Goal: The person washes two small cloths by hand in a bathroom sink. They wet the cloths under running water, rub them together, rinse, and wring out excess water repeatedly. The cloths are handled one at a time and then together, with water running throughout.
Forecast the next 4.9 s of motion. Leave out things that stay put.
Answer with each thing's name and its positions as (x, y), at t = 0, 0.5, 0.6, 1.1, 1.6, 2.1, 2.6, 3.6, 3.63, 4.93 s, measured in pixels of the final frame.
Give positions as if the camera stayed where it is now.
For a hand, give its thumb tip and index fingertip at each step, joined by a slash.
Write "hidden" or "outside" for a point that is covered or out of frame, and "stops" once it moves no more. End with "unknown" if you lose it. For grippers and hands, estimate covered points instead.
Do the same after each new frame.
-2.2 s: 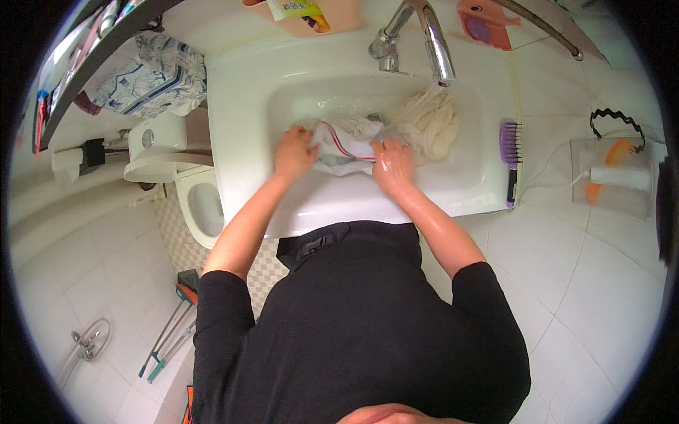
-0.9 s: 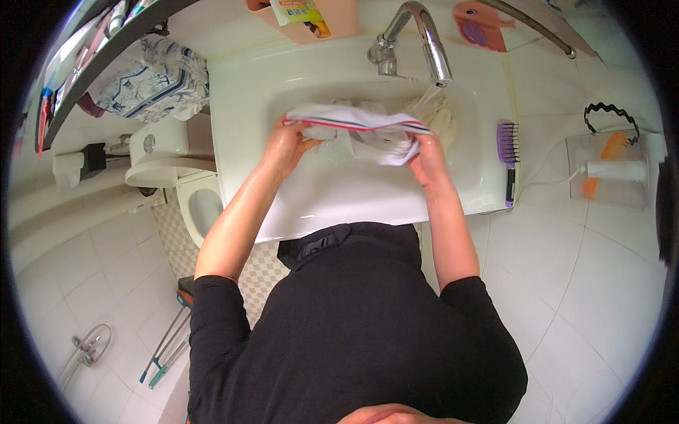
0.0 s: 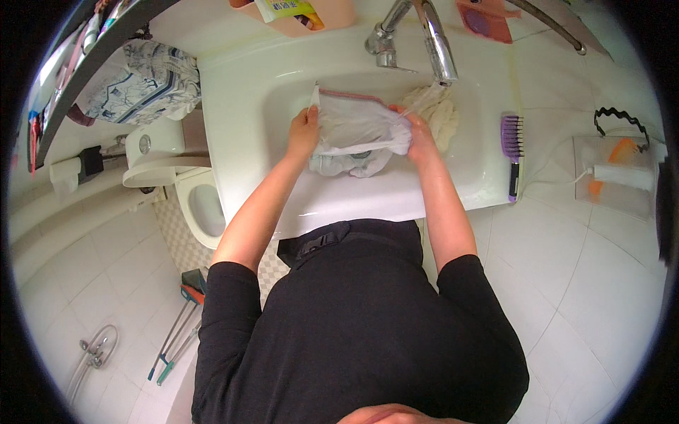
white garment with red and navy striped trim: (359, 129) (349, 141) (349, 137) (361, 143) (379, 112) (356, 128) (358, 134) (394, 155) (396, 169) (382, 137)
left hand: (317, 110)/(313, 110) (354, 144)/(348, 117) (354, 138)/(346, 112) (340, 132)/(338, 111) (331, 123)/(341, 83) (345, 150)/(355, 108) (324, 137)/(320, 121) (367, 172)/(344, 102) (366, 169)/(343, 101) (389, 181)/(404, 147)
right hand: (404, 108)/(393, 106) (363, 146)/(369, 125) (364, 140)/(373, 121) (389, 133)/(393, 117) (421, 127)/(420, 99) (365, 142)/(363, 128) (392, 154)/(386, 138) (423, 146)/(421, 123) (440, 163)/(434, 130) (398, 113)/(380, 109)

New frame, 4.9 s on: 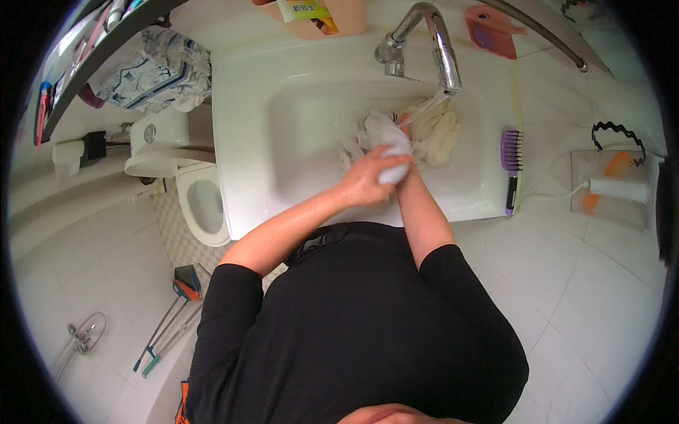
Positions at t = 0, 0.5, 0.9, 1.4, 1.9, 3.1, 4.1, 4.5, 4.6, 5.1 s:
white garment with red and navy striped trim: (384, 143) (378, 137) (376, 139) (357, 137) (351, 147) (361, 128) (392, 151) (362, 141) (348, 139) (353, 145)
left hand: (389, 186)/(405, 154) (360, 127)/(352, 114) (360, 159)/(358, 161) (348, 94)/(367, 102) (334, 149)/(323, 120) (352, 136)/(336, 107) (414, 189)/(411, 155) (347, 131)/(333, 119) (339, 138)/(321, 123) (333, 144)/(322, 115)
right hand: (401, 121)/(384, 116) (411, 122)/(410, 122) (421, 139)/(424, 136) (362, 200)/(361, 198) (388, 139)/(384, 137) (413, 121)/(411, 111) (410, 129)/(395, 124) (413, 128)/(416, 117) (405, 130)/(409, 118) (415, 156)/(423, 138)

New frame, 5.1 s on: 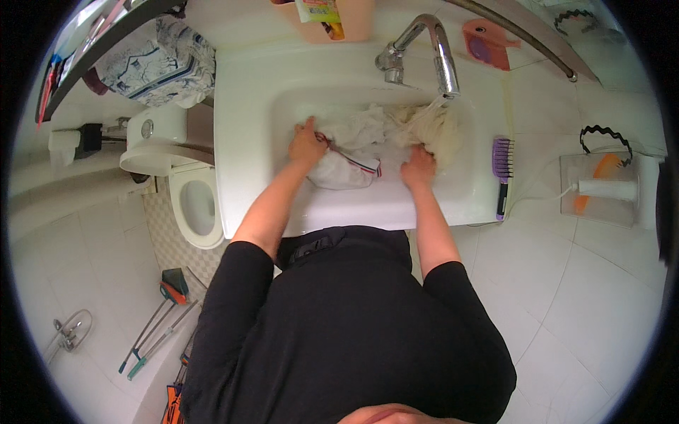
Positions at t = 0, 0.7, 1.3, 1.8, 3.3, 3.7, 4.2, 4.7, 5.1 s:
white garment with red and navy striped trim: (348, 151) (361, 149) (375, 146) (359, 155) (361, 147) (365, 147) (368, 145) (346, 134) (392, 124)
left hand: (329, 148)/(320, 119) (350, 144)/(351, 121) (379, 133)/(366, 111) (342, 151)/(350, 127) (341, 151)/(335, 122) (350, 155)/(338, 130) (349, 145)/(371, 127) (368, 147)/(367, 125) (407, 145)/(404, 122)
right hand: (407, 162)/(416, 145) (383, 126)/(376, 126) (385, 124)/(377, 119) (396, 138)/(398, 134) (380, 147)/(381, 135) (375, 155)/(374, 141) (374, 148)/(380, 121) (362, 143)/(362, 101) (431, 123)/(426, 115)

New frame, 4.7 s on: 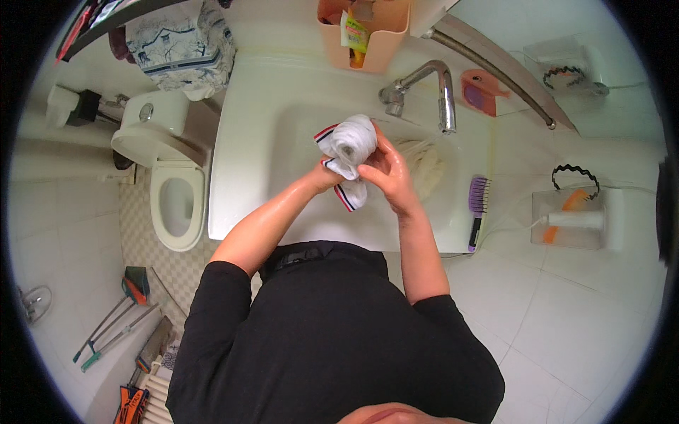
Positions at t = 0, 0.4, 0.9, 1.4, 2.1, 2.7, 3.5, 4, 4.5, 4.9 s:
white garment with red and navy striped trim: (349, 154) (388, 153) (369, 153) (336, 147) (320, 173) (343, 174) (360, 167) (337, 194) (346, 179) (346, 169)
small white cloth: hidden hidden hidden (373, 156) (391, 157) (391, 157) (391, 157) (391, 157) hidden hidden
left hand: (365, 170)/(365, 151) (399, 173)/(397, 153) (385, 160)/(377, 145) (337, 122)/(344, 129) (319, 150)/(317, 148) (331, 163)/(331, 148) (259, 112)/(261, 96) (326, 158)/(325, 140) (307, 151)/(304, 146) (304, 165)/(308, 142)
right hand: (367, 162)/(371, 126) (422, 157)/(418, 150) (407, 126)/(402, 129) (369, 163)/(364, 158) (335, 190)/(335, 176) (365, 177)/(353, 171) (463, 189)/(462, 187) (383, 182)/(391, 169) (399, 176)/(399, 171) (386, 187)/(396, 172)

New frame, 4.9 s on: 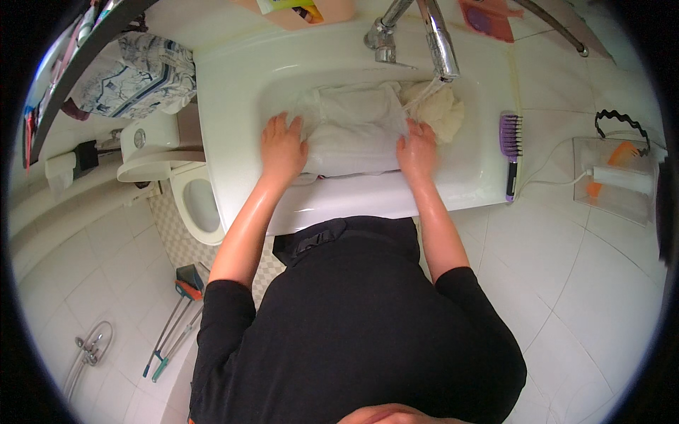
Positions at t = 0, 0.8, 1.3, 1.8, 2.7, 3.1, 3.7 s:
white garment with red and navy striped trim: (350, 132) (349, 137) (357, 146) (349, 129) (351, 130) (344, 123) (349, 142)
left hand: (302, 141)/(298, 116) (313, 128)/(314, 101) (397, 146)/(407, 131) (326, 117)/(319, 102) (340, 99)/(333, 84) (340, 160)/(348, 136) (300, 127)/(297, 119)
right hand: (402, 141)/(409, 121) (378, 124)/(379, 118) (383, 110)/(368, 109) (381, 103)/(385, 93) (376, 104)/(374, 100) (367, 161)/(364, 142) (422, 106)/(416, 98)

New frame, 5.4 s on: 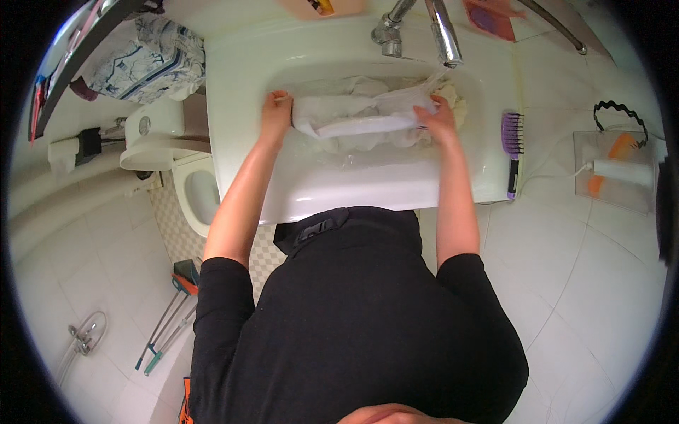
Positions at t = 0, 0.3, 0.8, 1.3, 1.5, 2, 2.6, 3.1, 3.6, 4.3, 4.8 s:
white garment with red and navy striped trim: (359, 114) (356, 118) (358, 128) (459, 124) (383, 90) (347, 109) (360, 126) (451, 49) (422, 88) (330, 109) (347, 129)
left hand: (289, 100)/(288, 97) (328, 137)/(331, 121) (313, 130)/(313, 122) unknown
right hand: (417, 106)/(432, 98) (393, 140)/(389, 127) (401, 148)/(413, 147) unknown

